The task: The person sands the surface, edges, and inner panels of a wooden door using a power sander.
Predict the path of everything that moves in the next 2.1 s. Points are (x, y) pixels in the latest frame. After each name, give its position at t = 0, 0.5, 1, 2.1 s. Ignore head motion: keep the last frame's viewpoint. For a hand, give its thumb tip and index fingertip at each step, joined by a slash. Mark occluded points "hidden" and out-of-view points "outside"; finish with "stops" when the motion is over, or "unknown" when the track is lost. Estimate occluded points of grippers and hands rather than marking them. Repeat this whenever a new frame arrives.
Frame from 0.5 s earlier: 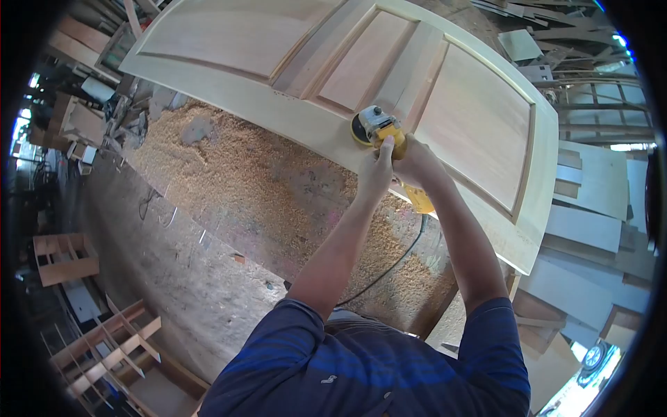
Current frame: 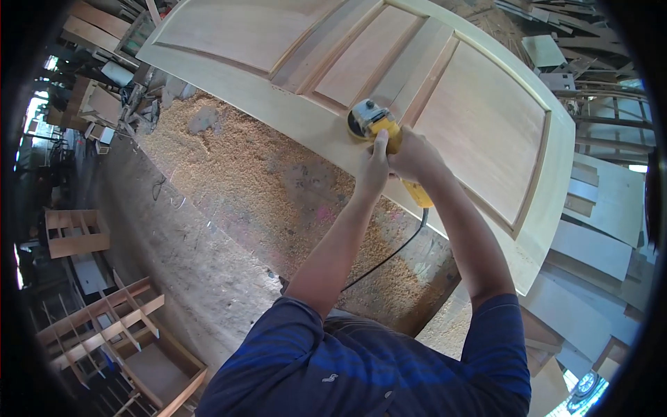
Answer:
yellow corded power sander: (379, 129) (386, 133) (381, 135) (319, 137)
left hand: (381, 132)/(397, 147) (388, 135)/(401, 145) (382, 136)/(397, 147) (308, 137)/(328, 140)
right hand: (389, 158)/(402, 140) (395, 161)/(408, 147) (388, 168)/(402, 151) (317, 164)/(336, 157)

